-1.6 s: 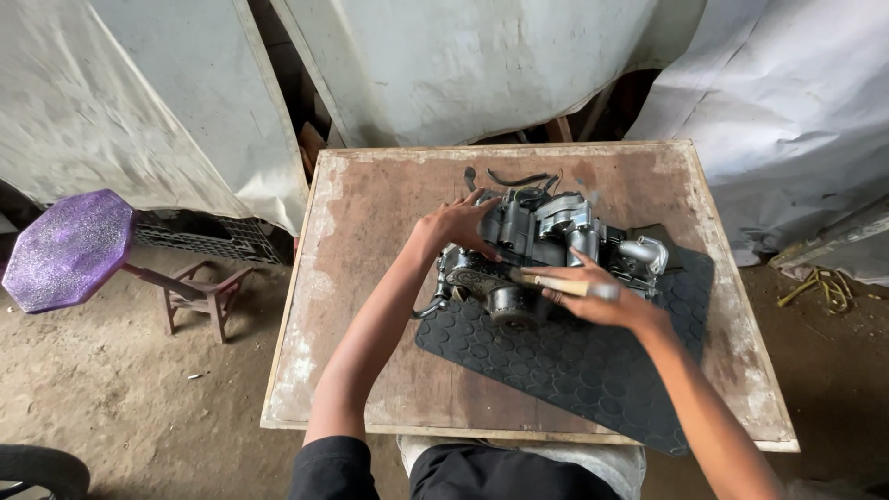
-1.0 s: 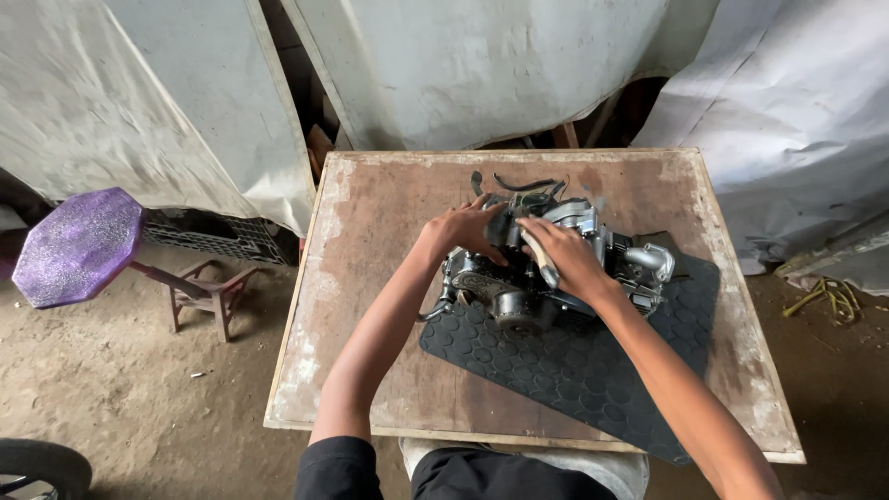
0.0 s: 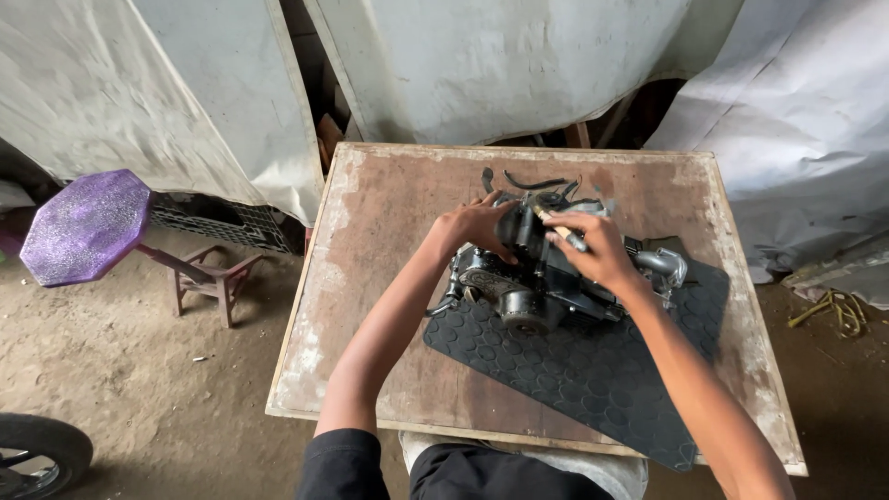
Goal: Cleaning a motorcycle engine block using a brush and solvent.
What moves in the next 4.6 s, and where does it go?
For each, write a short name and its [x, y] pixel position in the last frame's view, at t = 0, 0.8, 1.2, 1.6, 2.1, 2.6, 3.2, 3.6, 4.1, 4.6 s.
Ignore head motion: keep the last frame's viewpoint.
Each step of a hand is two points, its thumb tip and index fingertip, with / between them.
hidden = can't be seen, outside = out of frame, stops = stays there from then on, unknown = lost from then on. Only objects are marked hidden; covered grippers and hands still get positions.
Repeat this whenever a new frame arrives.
wooden-handled paintbrush: [558, 228] [585, 224] [560, 221] [574, 273] [583, 205] [562, 284] [560, 209] [567, 276] [570, 211] [566, 281]
right hand: [549, 239]/[542, 226] [592, 238]/[580, 221] [552, 236]/[549, 213] [567, 283]/[554, 263] [563, 209]/[558, 188] [550, 290]/[539, 269] [548, 216]/[540, 203] [552, 281]/[539, 264] [557, 218]/[548, 200] [550, 284]/[538, 262]

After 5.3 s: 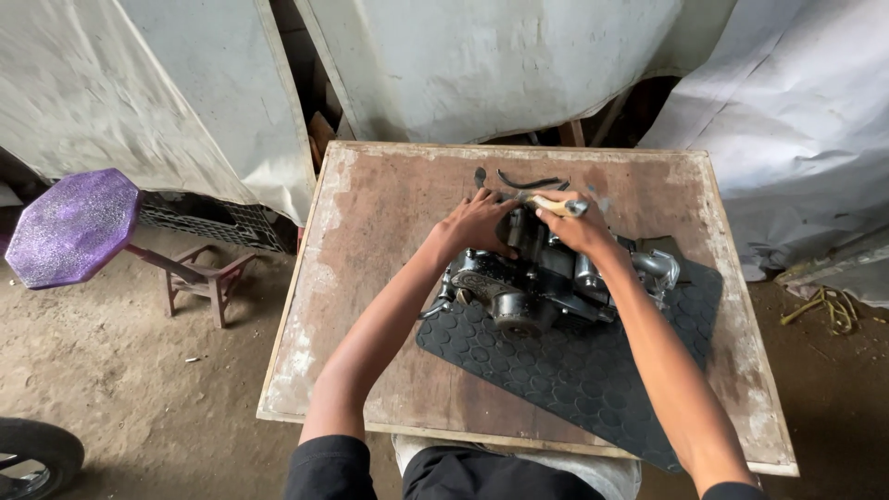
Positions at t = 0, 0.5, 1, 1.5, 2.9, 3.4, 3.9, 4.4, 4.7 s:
wooden-handled paintbrush: [553, 206] [566, 230] [579, 240] [572, 252] [575, 254] [575, 195] [576, 226] [578, 229] [566, 189]
right hand: [534, 213]/[531, 194] [541, 237]/[533, 217] [553, 249]/[546, 233] [555, 268]/[545, 247] [559, 254]/[554, 247] [553, 197]/[542, 188] [552, 222]/[544, 223] [557, 228]/[548, 230] [550, 202]/[544, 157]

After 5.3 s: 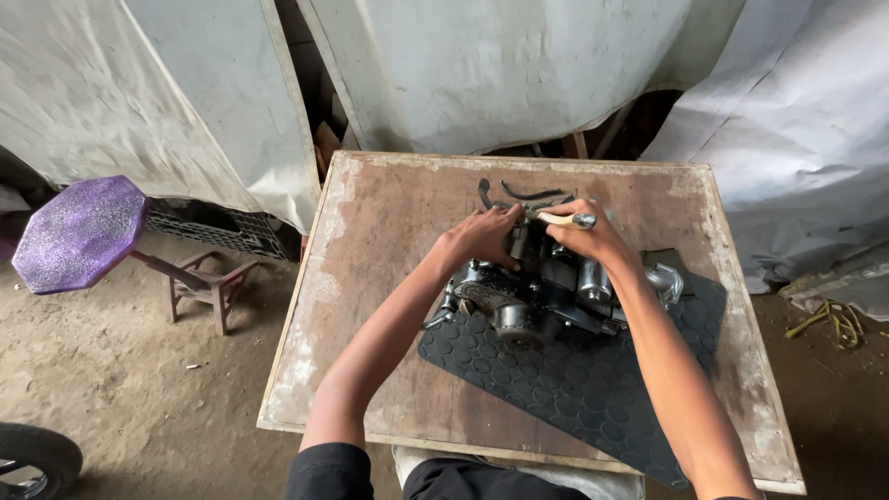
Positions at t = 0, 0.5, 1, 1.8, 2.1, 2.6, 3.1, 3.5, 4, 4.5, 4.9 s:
wooden-handled paintbrush: [558, 219] [564, 224] [564, 232] [570, 254] [577, 239] [556, 223] [558, 257] [562, 283] [570, 206] [566, 227] [565, 266]
right hand: [552, 234]/[540, 215] [551, 238]/[535, 223] [551, 249]/[535, 233] [554, 271]/[538, 259] [553, 254]/[538, 236] [537, 232]/[531, 214] [537, 266]/[526, 246] [538, 300]/[525, 282] [537, 224]/[554, 209] [543, 244]/[553, 234] [541, 281]/[541, 268]

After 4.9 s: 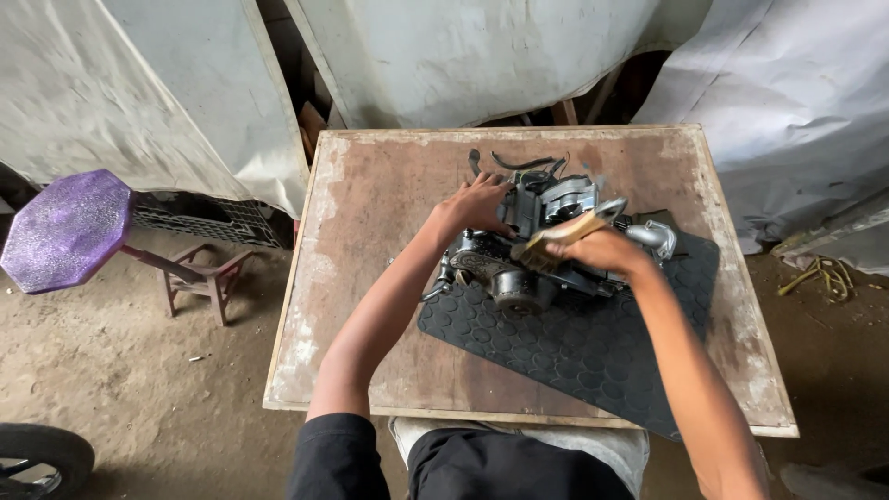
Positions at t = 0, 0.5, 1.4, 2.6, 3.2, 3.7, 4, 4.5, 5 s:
wooden-handled paintbrush: [563, 233] [565, 170] [561, 239] [559, 194] [558, 233] [559, 180] [558, 172] [552, 179] [543, 177]
right hand: [539, 249]/[539, 237] [538, 187]/[560, 179] [533, 256]/[541, 245] [532, 209]/[553, 200] [531, 255]/[542, 239] [530, 203]/[551, 185] [533, 194]/[555, 177] [535, 191]/[553, 185] [529, 188]/[542, 179]

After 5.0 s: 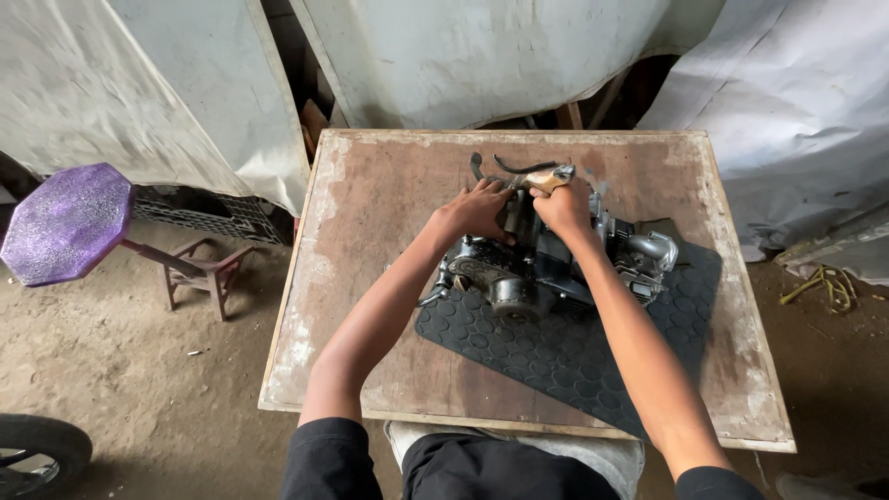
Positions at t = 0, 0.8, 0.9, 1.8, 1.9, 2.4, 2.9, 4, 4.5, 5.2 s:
wooden-handled paintbrush: [543, 181] [566, 234] [565, 232] [563, 189] [564, 189] [555, 171] [561, 172] [564, 182] [575, 178] [568, 182]
right hand: [529, 191]/[543, 182] [529, 248]/[542, 237] [535, 247]/[544, 235] [535, 208]/[549, 195] [534, 208]/[551, 195] [528, 179]/[551, 173] [538, 173]/[549, 167] [535, 194]/[536, 195] [550, 178]/[549, 175] [543, 188]/[539, 184]

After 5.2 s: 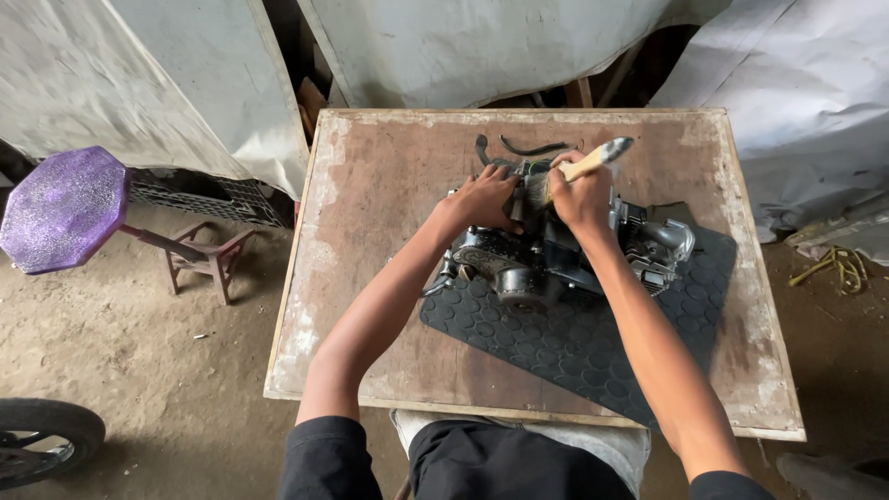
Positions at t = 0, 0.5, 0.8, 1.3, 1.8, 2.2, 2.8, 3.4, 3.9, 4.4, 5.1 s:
wooden-handled paintbrush: [576, 169] [564, 161] [560, 167] [523, 172] [545, 176] [569, 167] [580, 189] [586, 189] [572, 196] [585, 183] [580, 193]
right hand: [549, 176]/[546, 171] [544, 173]/[542, 170] [543, 178]/[542, 177] [529, 183]/[541, 185] [542, 190]/[542, 192] [543, 177]/[538, 177] [552, 198]/[546, 194] [561, 191]/[556, 185] [548, 203]/[542, 197] [557, 182]/[552, 177] [552, 195]/[545, 187]

